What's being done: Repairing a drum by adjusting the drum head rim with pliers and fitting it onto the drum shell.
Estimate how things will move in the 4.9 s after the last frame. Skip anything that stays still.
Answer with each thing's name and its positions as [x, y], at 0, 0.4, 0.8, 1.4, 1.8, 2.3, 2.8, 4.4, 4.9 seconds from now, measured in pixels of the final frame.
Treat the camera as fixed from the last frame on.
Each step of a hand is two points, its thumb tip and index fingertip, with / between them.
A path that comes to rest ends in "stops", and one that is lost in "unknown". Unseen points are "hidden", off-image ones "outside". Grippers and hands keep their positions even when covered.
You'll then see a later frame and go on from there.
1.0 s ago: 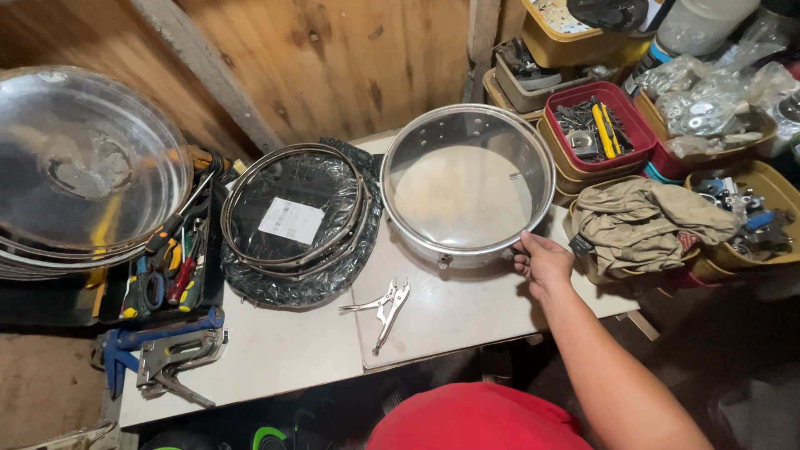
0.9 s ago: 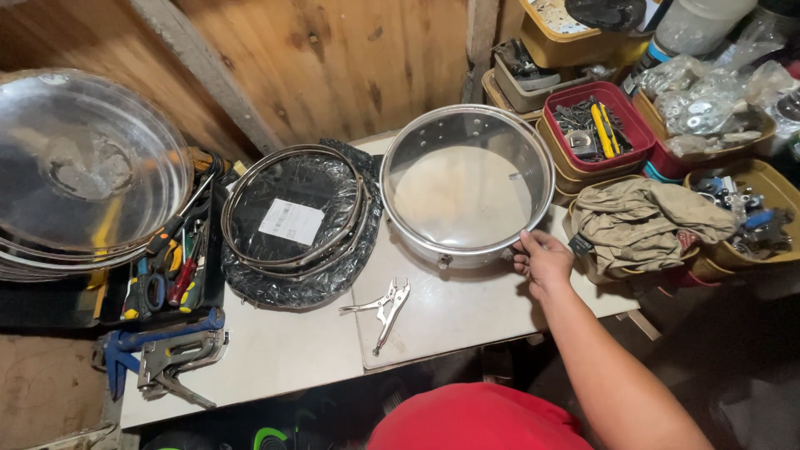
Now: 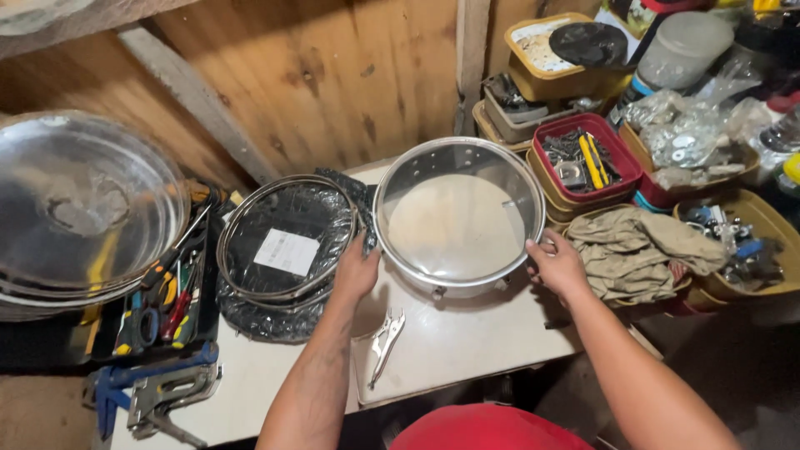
left hand: [378, 249]/[366, 232] [385, 230]/[372, 214] [384, 225]/[376, 216] [391, 191]/[382, 179] [391, 183]/[385, 176] [382, 188]/[374, 182] [349, 362]/[343, 346] unknown
right hand: [527, 242]/[546, 232] [529, 241]/[545, 228] [528, 238]/[544, 229] [525, 243]/[545, 234] [524, 246]/[542, 236] [526, 261]/[543, 234] [526, 287]/[532, 293] outside/[539, 440] [434, 447]/outside

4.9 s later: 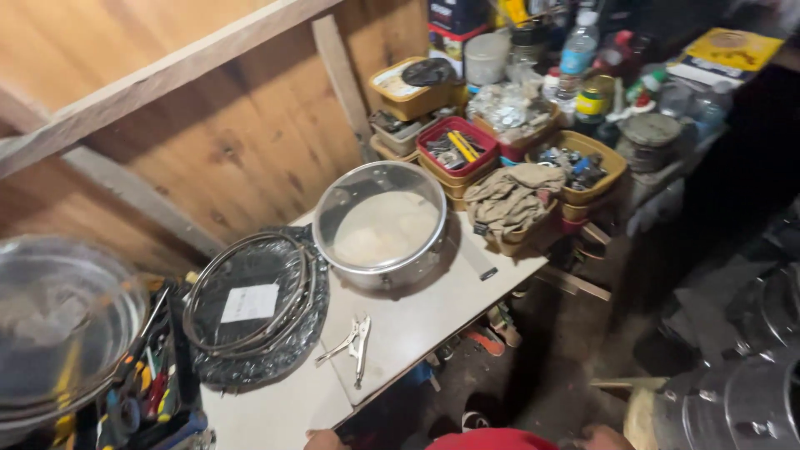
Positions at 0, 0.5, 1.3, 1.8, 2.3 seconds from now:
right hand: [445, 432]/[454, 437] [566, 438]/[574, 431] [568, 444]/[577, 436] [560, 436]/[567, 423] [514, 397]/[525, 403]

